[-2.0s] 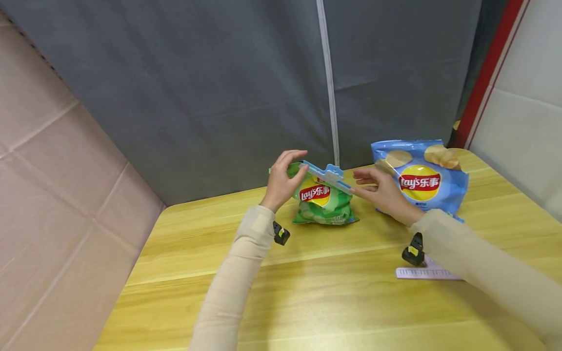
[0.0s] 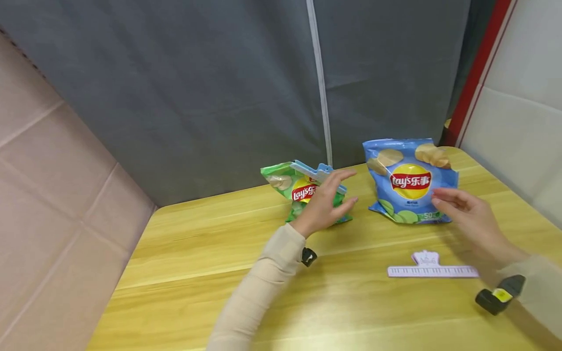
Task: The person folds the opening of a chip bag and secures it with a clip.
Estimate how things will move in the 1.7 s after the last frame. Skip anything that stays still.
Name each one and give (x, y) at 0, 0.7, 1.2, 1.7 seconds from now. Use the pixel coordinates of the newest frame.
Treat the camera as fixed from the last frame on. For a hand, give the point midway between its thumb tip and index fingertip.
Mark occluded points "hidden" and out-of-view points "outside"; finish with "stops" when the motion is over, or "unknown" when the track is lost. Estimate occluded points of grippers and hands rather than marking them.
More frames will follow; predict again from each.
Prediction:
left hand: (358, 185) (396, 177) (406, 159) (416, 149)
right hand: (438, 196) (464, 194) stops

